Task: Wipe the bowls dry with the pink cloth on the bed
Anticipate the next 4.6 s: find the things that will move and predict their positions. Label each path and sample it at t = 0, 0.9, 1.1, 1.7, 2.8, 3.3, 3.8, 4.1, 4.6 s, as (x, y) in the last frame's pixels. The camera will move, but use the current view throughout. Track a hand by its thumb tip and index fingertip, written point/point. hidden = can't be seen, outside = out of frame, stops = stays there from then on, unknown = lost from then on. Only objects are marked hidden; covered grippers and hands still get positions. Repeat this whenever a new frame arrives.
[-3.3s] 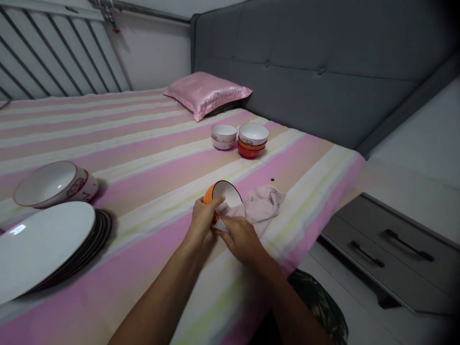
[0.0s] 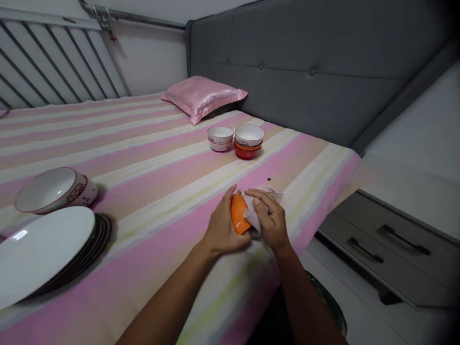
orange bowl with white inside: (243, 214) (246, 217) (248, 218) (244, 213) (235, 218) (231, 219) (230, 220) (229, 225) (232, 222)
pink cloth: (259, 204) (266, 197) (265, 200) (265, 204) stops
left hand: (248, 231)/(236, 186) (241, 236)/(249, 199) (242, 238)/(251, 201) (234, 235)/(244, 197) (231, 234)/(235, 209) (225, 237)/(227, 211) (235, 249)/(226, 210) (234, 245)/(227, 218) (231, 236)/(230, 208)
right hand: (256, 200)/(245, 194) (258, 212)/(245, 193) (261, 213)/(250, 189) (258, 211)/(247, 196) (249, 213)/(236, 200) (246, 217)/(235, 198) (243, 216)/(233, 200) (236, 220)/(226, 205) (242, 215)/(228, 203)

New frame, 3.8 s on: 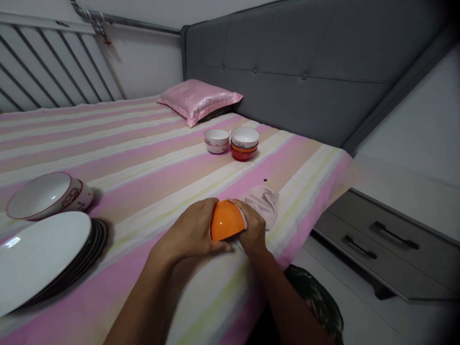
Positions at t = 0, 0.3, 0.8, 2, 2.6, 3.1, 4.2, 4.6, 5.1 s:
orange bowl with white inside: (228, 220) (227, 226) (229, 223) (231, 215) (227, 215) (226, 228) (238, 218) (232, 219) (229, 219)
left hand: (233, 249)/(224, 212) (232, 246)/(225, 219) (229, 237)/(227, 209) (227, 236)/(230, 204) (218, 238)/(223, 202) (232, 254)/(227, 209) (239, 232)/(238, 193) (229, 232)/(236, 201) (222, 235)/(227, 211)
right hand: (240, 217)/(230, 201) (234, 220)/(224, 206) (239, 215)/(226, 204) (249, 216)/(237, 197) (244, 217)/(235, 199) (229, 224)/(224, 206) (248, 214)/(238, 199) (247, 213)/(234, 200) (245, 219)/(233, 199)

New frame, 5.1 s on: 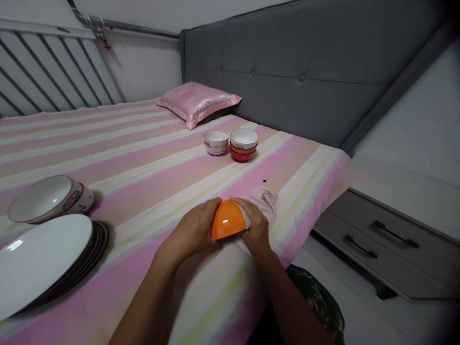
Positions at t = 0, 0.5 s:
left hand: (222, 236)/(227, 212) (213, 236)/(221, 208)

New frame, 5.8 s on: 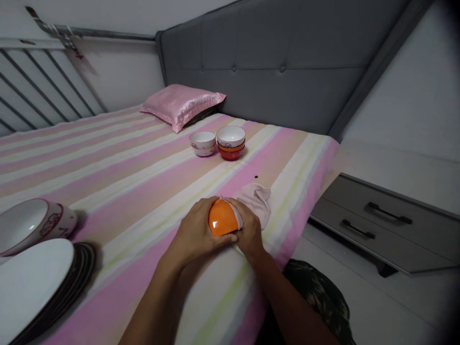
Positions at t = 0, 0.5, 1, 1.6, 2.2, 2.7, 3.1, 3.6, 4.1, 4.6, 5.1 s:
orange bowl with white inside: (223, 218) (217, 225) (217, 221) (214, 225) (211, 233) (211, 229) (216, 226) (220, 223) (219, 222) (219, 225) (213, 233)
left hand: (234, 235)/(221, 200) (220, 238)/(222, 210) (220, 239)/(217, 212) (216, 242)/(212, 217) (215, 248)/(209, 225) (211, 247)/(206, 225) (217, 245)/(216, 214) (218, 243)/(219, 215) (211, 247)/(212, 214) (222, 252)/(217, 213) (217, 250)/(214, 217)
right hand: (230, 222)/(225, 200) (229, 222)/(212, 206) (233, 225)/(220, 200) (231, 224)/(219, 202) (220, 227)/(207, 213) (224, 228)/(211, 209) (232, 220)/(220, 206) (236, 216)/(221, 204) (239, 222)/(225, 201) (235, 224)/(222, 204) (223, 223)/(210, 211)

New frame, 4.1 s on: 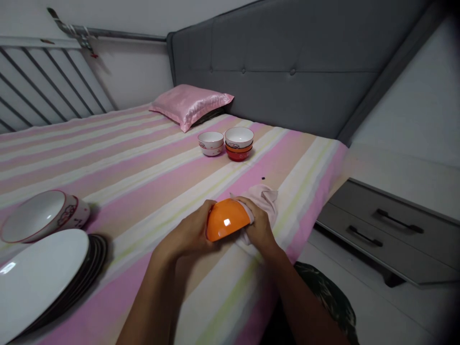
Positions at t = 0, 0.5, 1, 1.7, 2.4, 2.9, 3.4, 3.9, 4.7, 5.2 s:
orange bowl with white inside: (228, 219) (228, 223) (223, 230) (218, 228) (220, 228) (220, 226) (220, 224) (217, 227) (222, 222) (219, 226)
left hand: (219, 243)/(221, 212) (231, 248)/(227, 210) (226, 247)/(224, 214) (218, 247)/(218, 221) (228, 245)/(224, 217) (222, 243)/(219, 218) (217, 248)/(216, 217) (225, 246)/(221, 218) (219, 241)/(218, 217) (224, 246)/(223, 216)
right hand: (247, 220)/(233, 200) (243, 223)/(231, 202) (232, 221)/(220, 209) (235, 226)/(221, 205) (238, 219)/(222, 208) (239, 221)/(223, 204) (241, 227)/(226, 203) (235, 219)/(218, 210) (241, 223)/(228, 202) (238, 219)/(222, 206)

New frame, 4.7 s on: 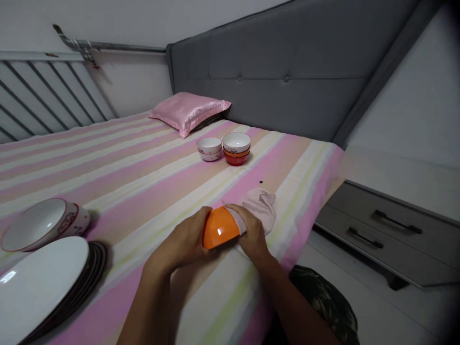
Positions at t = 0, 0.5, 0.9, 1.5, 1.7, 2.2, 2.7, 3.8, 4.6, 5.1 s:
orange bowl with white inside: (221, 227) (217, 231) (217, 230) (222, 223) (220, 218) (218, 215) (221, 213) stops
pink cloth: (257, 210) (255, 210) (254, 210) (258, 209) (258, 209) (255, 209) (246, 217) (249, 212) (252, 211) (253, 210)
left hand: (218, 246)/(216, 222) (222, 251)/(221, 220) (222, 246)/(220, 220) (224, 244)/(219, 213) (224, 228)/(215, 208) (214, 201)/(209, 212) (219, 203)/(209, 215) (221, 204)/(210, 212) stops
right hand: (240, 227)/(226, 206) (236, 223)/(220, 211) (237, 224)/(218, 211) (245, 229)/(229, 205) (244, 225)/(235, 204) (250, 210)/(250, 201) (209, 253)/(202, 236) (220, 234)/(215, 231) (224, 235)/(219, 227) (224, 233)/(217, 236)

